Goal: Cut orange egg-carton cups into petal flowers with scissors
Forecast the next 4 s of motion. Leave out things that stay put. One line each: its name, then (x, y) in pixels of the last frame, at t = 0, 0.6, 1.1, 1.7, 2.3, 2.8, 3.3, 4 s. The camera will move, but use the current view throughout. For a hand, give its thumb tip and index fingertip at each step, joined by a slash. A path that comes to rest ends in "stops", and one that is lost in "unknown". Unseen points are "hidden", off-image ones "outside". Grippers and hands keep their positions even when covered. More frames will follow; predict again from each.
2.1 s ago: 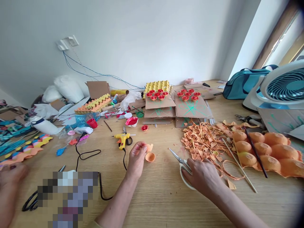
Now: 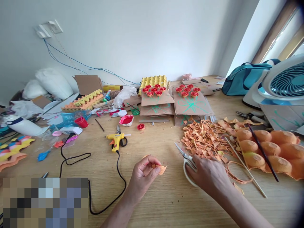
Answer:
white-handled scissors: (188, 160) (184, 161) (184, 162) (182, 163) (190, 160) (186, 165) stops
orange egg-carton cup: (161, 169) (163, 171) (163, 172) (168, 178) (173, 174) stops
left hand: (161, 167)/(160, 168) (163, 169)/(161, 171) (163, 168)/(161, 170) (170, 175)/(168, 169) (178, 184)/(173, 164) (175, 181)/(171, 164) stops
right hand: (189, 163)/(196, 168) (186, 166)/(192, 171) (186, 166)/(192, 171) (181, 175)/(180, 175) (180, 174)/(181, 167) (177, 177)/(180, 174) (176, 180)/(179, 175) (178, 178)/(181, 176)

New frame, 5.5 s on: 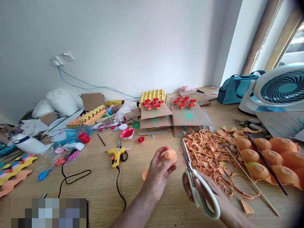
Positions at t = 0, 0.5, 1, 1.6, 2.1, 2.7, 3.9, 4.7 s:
white-handled scissors: (193, 176) (188, 179) (189, 180) (191, 181) (192, 182) (192, 181) (189, 179) (201, 162)
orange egg-carton cup: (171, 156) (170, 157) (172, 162) (174, 164) (173, 163) (173, 160) (171, 158) (186, 174)
left hand: (172, 160)/(167, 150) (173, 161)/(168, 152) (179, 167)/(173, 160) (180, 170)/(176, 164) (181, 169)/(176, 162) (180, 167)/(172, 155) (174, 162)/(169, 151) (188, 174)/(184, 167)
right hand: (192, 179)/(187, 189) (185, 186)/(186, 190) (185, 189)/(185, 190) (190, 195)/(183, 185) (189, 194)/(188, 191) (189, 191)/(190, 192) (186, 187)/(190, 193) (191, 177)/(191, 170)

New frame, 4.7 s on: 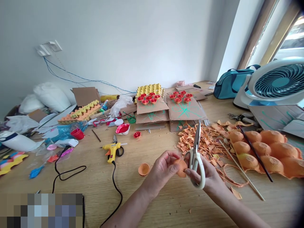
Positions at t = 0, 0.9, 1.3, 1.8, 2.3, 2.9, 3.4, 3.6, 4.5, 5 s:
white-handled scissors: (196, 155) (189, 170) (190, 165) (183, 167) (181, 167) (182, 167) (182, 168) (183, 168) (183, 170) (183, 171)
orange egg-carton cup: (181, 167) (170, 159) (171, 159) (166, 152) (166, 153) (168, 154) (171, 159) (172, 159) (170, 161) (168, 161)
left hand: (183, 166)/(179, 160) (169, 157)/(172, 150) (172, 158)/(174, 153) (167, 151)/(166, 154) (168, 151)/(168, 153) (170, 153)/(170, 154) (174, 157)/(176, 158) (174, 157)/(176, 157) (173, 158)/(176, 159) (172, 159)/(174, 161)
right hand: (185, 170)/(186, 162) (192, 166)/(184, 185) (192, 165)/(183, 176) (179, 173)/(183, 179) (180, 173)/(184, 176) (181, 174)/(185, 175) (181, 177)/(183, 172) (181, 177)/(184, 173) (181, 179)/(187, 180) (182, 180)/(187, 181)

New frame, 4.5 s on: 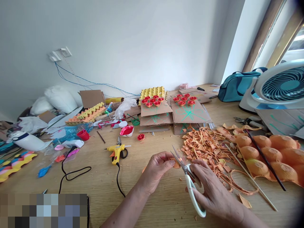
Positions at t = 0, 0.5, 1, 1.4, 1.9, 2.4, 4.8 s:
white-handled scissors: (188, 174) (188, 175) (188, 176) (188, 177) (187, 177) (192, 168) (187, 175)
orange egg-carton cup: (175, 164) (174, 164) (174, 165) (171, 164) (170, 163) (172, 167) (167, 157)
left hand: (178, 161)/(181, 162) (177, 163)/(180, 164) (178, 163)/(180, 166) (175, 164)/(171, 158) (174, 164)/(169, 151) (177, 166)/(173, 152) (169, 160)/(164, 152)
right hand: (187, 184)/(192, 185) (187, 185)/(192, 185) (188, 185)/(196, 188) (187, 185)/(195, 189) (187, 183)/(192, 189) (188, 174)/(189, 177) (184, 183)/(189, 185)

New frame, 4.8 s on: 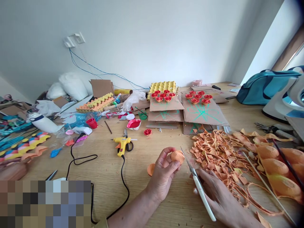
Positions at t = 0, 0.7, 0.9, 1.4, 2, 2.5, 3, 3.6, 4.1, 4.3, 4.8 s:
white-handled scissors: (196, 179) (197, 178) (197, 178) (198, 180) (199, 180) (198, 179) (206, 169) (208, 169) (205, 177) (204, 179) (207, 172)
orange egg-carton cup: (177, 158) (181, 161) (182, 163) (184, 164) (182, 160) (180, 158) (186, 165) (191, 175) (184, 169) (184, 171) (181, 160)
left hand: (180, 162)/(174, 152) (187, 167)/(182, 158) (189, 169)/(183, 159) (190, 172)/(184, 161) (186, 167)/(180, 154) (183, 165)/(178, 151) (188, 171)/(184, 157) (195, 176)/(193, 165) (185, 169)/(188, 157) (185, 171)/(189, 161) (184, 162)/(180, 160)
right hand: (192, 188)/(198, 191) (195, 188)/(200, 189) (195, 190)/(198, 187) (197, 192)/(199, 189) (198, 192)/(206, 196) (197, 187)/(205, 195) (199, 180)/(197, 177) (197, 181)/(196, 173) (207, 178)/(197, 188) (208, 180)/(198, 193) (203, 176)/(199, 182)

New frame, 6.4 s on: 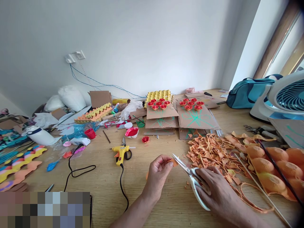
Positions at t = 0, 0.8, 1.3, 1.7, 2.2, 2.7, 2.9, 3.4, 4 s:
orange egg-carton cup: (172, 163) (174, 164) (175, 165) (178, 169) (181, 173) (182, 172) (180, 172) (175, 169) (177, 170)
left hand: (175, 162)/(173, 162) (176, 162)/(176, 163) (177, 164)/(176, 164) (181, 168)/(180, 167) (183, 170)/(183, 169) (183, 171)/(183, 170) (183, 171)/(184, 170) (182, 171)/(184, 173) (178, 170)/(179, 170)
right hand: (194, 184)/(198, 188) (194, 183)/(194, 177) (195, 182)/(195, 177) (194, 183)/(193, 176) (195, 188)/(192, 178) (195, 190)/(196, 185) (195, 191)/(196, 186) (195, 192)/(202, 194) (194, 184)/(199, 191)

